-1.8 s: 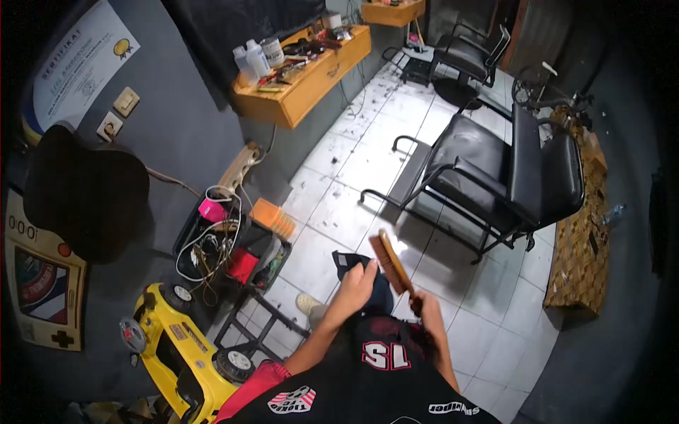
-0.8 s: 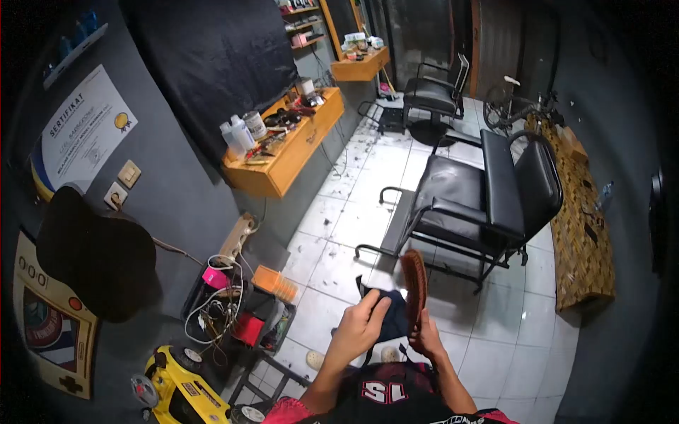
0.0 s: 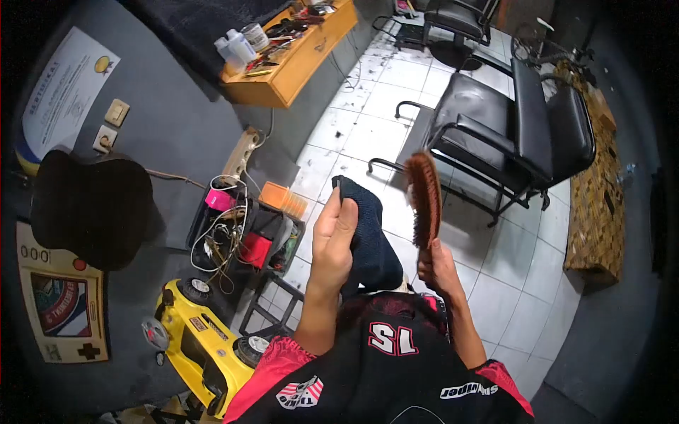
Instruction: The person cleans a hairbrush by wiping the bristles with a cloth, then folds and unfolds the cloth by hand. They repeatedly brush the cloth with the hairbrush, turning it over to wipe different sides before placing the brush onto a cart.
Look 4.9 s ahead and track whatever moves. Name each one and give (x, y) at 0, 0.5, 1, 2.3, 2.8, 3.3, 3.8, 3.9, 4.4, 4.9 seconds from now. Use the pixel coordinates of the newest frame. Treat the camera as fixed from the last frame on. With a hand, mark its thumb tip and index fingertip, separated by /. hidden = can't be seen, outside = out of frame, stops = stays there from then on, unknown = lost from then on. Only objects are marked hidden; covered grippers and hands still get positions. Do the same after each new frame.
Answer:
wooden hairbrush: (425, 207) (418, 255) (401, 218) (425, 251) (416, 267) (446, 232) (423, 270) (419, 253) (407, 264) (423, 240)
dark blue cloth: (368, 238) (327, 219) (386, 221) (387, 248) (400, 257) (413, 248) (384, 260) (385, 258) (387, 281) (398, 277)
left hand: (348, 201)/(365, 191) (257, 188)/(275, 159) (367, 179)/(378, 163) (371, 216)/(378, 209) (387, 231)/(398, 220) (421, 241)/(418, 246) (361, 238)/(370, 227) (372, 235)/(375, 237) (381, 275)/(390, 268) (404, 281)/(404, 277)
right hand: (436, 239)/(424, 260) (425, 266)/(432, 284) (418, 248)/(408, 271) (436, 265)/(433, 287) (419, 272)/(427, 285) (453, 251)/(433, 271) (430, 275)/(440, 291) (432, 265)/(436, 285) (409, 266)/(420, 282) (435, 254)/(422, 276)

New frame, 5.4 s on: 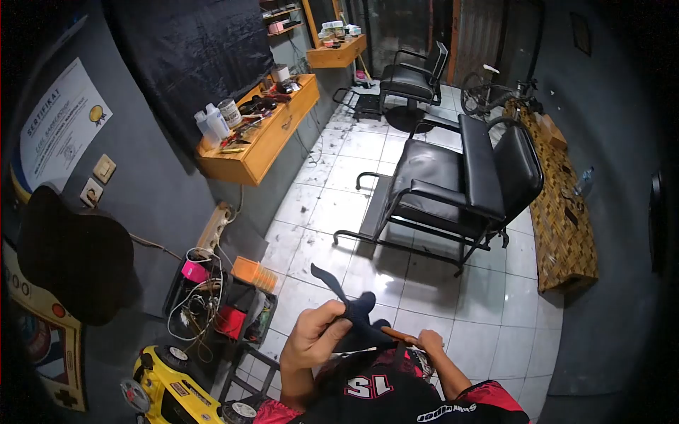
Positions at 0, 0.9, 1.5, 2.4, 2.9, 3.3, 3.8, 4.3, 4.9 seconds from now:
wooden hairbrush: (399, 335) (396, 322) (385, 329) (380, 313) (384, 331) (393, 291) (378, 321) (378, 319) (428, 271)
dark blue cloth: (359, 320) (366, 320) (372, 326) (371, 321) (364, 326) (363, 313) (358, 314) (365, 311) (366, 307)
left hand: (348, 321)/(352, 318) (358, 317)/(361, 315) (371, 324)/(372, 318) (370, 325)/(375, 318) (350, 319)/(355, 310) (355, 301)/(358, 300) (350, 296)/(354, 296) (357, 303)/(360, 294) (354, 292)/(356, 286)
right hand: (406, 338)/(423, 340) (405, 330)/(421, 333) (388, 332)/(401, 342) (389, 322)/(392, 334) (382, 332)/(391, 340) (404, 307)/(404, 326) (389, 327)/(398, 332) (385, 325)/(388, 338) (432, 293)/(418, 314)

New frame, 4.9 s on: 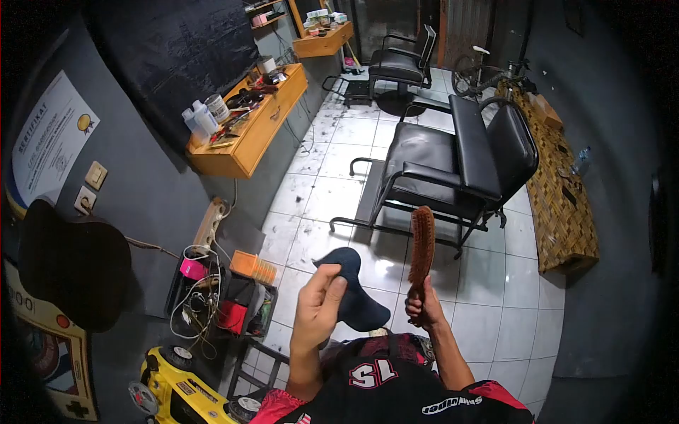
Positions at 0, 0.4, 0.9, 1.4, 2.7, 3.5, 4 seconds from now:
wooden hairbrush: (422, 254) (379, 317) (387, 269) (360, 300) (300, 348) (299, 327) (299, 313)
dark blue cloth: (355, 294) (340, 306) (350, 308) (260, 327) (205, 379) (211, 373) (219, 370)
left hand: (342, 279)/(345, 273) (323, 283)/(321, 275) (347, 296)/(348, 288) (190, 352)/(172, 329) (191, 377)/(185, 366) (208, 372)/(207, 362) (205, 351)/(209, 345)
right hand: (428, 276)/(415, 298) (384, 322)/(400, 325) (398, 287)/(384, 309) (375, 308)/(384, 325) (311, 349)/(332, 352) (309, 339)/(325, 348) (315, 320)/(321, 340)

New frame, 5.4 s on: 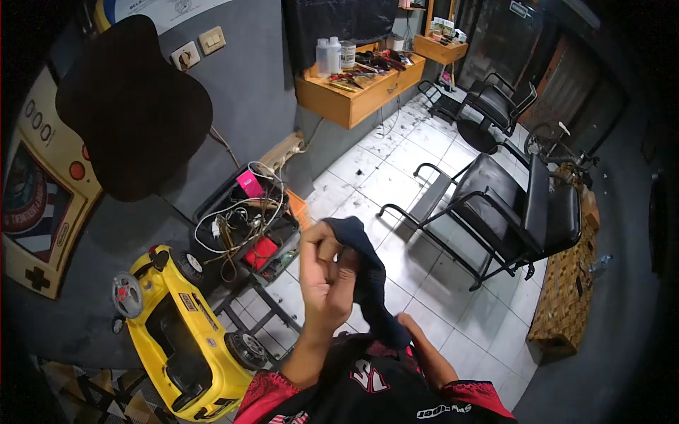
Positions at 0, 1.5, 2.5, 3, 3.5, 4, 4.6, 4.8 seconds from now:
wooden hairbrush: hidden (390, 264) (375, 305) (389, 262) (382, 299) (377, 307) (397, 278) (380, 317)
dark blue cloth: (369, 278) (384, 272) (377, 259) (371, 260) (367, 269) (381, 275) (385, 279) (371, 282)
left hand: (351, 254)/(333, 227) (405, 284)/(391, 222) (393, 266)/(363, 198) (388, 267)/(347, 199) (375, 275)/(336, 204) (396, 285)/(365, 211) (397, 293)/(373, 219) (384, 298)/(353, 221)
right hand: (381, 316)/(393, 326) (396, 292)/(383, 309) (376, 309)/(380, 321) (403, 283)/(395, 303) (388, 304)/(397, 312) (377, 307)/(381, 321) (408, 299)/(400, 319) (382, 316)/(391, 330)

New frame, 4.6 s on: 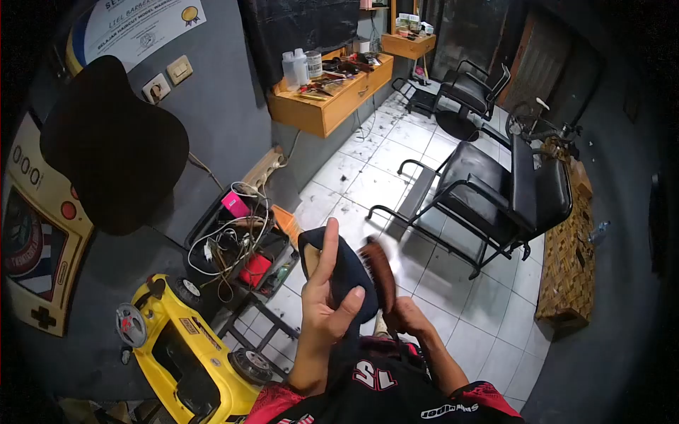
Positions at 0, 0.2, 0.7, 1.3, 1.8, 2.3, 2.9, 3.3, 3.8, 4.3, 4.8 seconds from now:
wooden hairbrush: (381, 278) (375, 319) (381, 281) (373, 268) (375, 309) (365, 303) (367, 283) (378, 305) (387, 285) (398, 255) (364, 284)
dark blue cloth: (350, 281) (335, 286) (357, 280) (340, 283) (334, 286) (332, 282) (343, 276) (335, 285) (345, 282) (343, 274) (330, 288)
left hand: (363, 294)/(332, 225) (349, 300)/(313, 230) (371, 294)/(346, 229) (353, 294)/(312, 228) (341, 293)/(304, 230) (344, 293)/(309, 231) (355, 287)/(322, 224) (333, 287)/(292, 228) (358, 292)/(323, 226) (355, 284)/(318, 222) (327, 285)/(283, 225)
right hand: (394, 298)/(390, 318) (377, 318)/(388, 330) (380, 299)/(381, 318) (393, 291)/(389, 309) (378, 312)/(389, 316) (374, 305)/(383, 319) (381, 298)/(383, 316) (379, 308)/(390, 315) (365, 312)/(374, 325) (402, 279)/(393, 303) (381, 299)/(389, 312)

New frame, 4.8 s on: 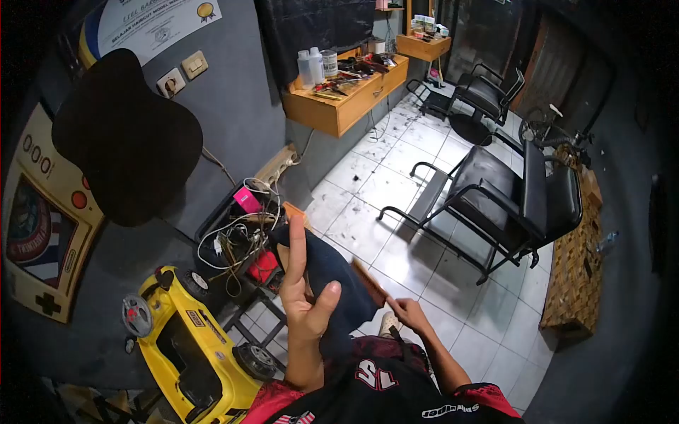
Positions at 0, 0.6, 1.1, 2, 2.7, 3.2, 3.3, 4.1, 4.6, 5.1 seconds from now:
wooden hairbrush: (372, 284) (370, 315) (358, 291) (369, 314) (372, 320) (374, 324) (374, 325) (378, 311) (363, 274) (363, 279)
dark blue cloth: (339, 286) (322, 279) (319, 273) (316, 280) (330, 287) (341, 287) (326, 288) stops
left hand: (337, 284)/(296, 223) (329, 286)/(284, 221) (329, 280)/(295, 220) (319, 287)/(282, 227) (336, 296)/(302, 230) (352, 300)/(310, 227) (335, 299)/(298, 230) (330, 296)/(294, 229) (341, 291)/(306, 226) (340, 295)/(307, 230)
right hand: (389, 300)/(396, 314) (374, 318)/(386, 324) (374, 301)/(381, 317) (371, 316)/(384, 320) (371, 316)/(377, 328) (365, 320)/(370, 328) (376, 324)/(388, 329) (382, 314)/(393, 321) (387, 301)/(386, 315) (387, 305)/(386, 319)

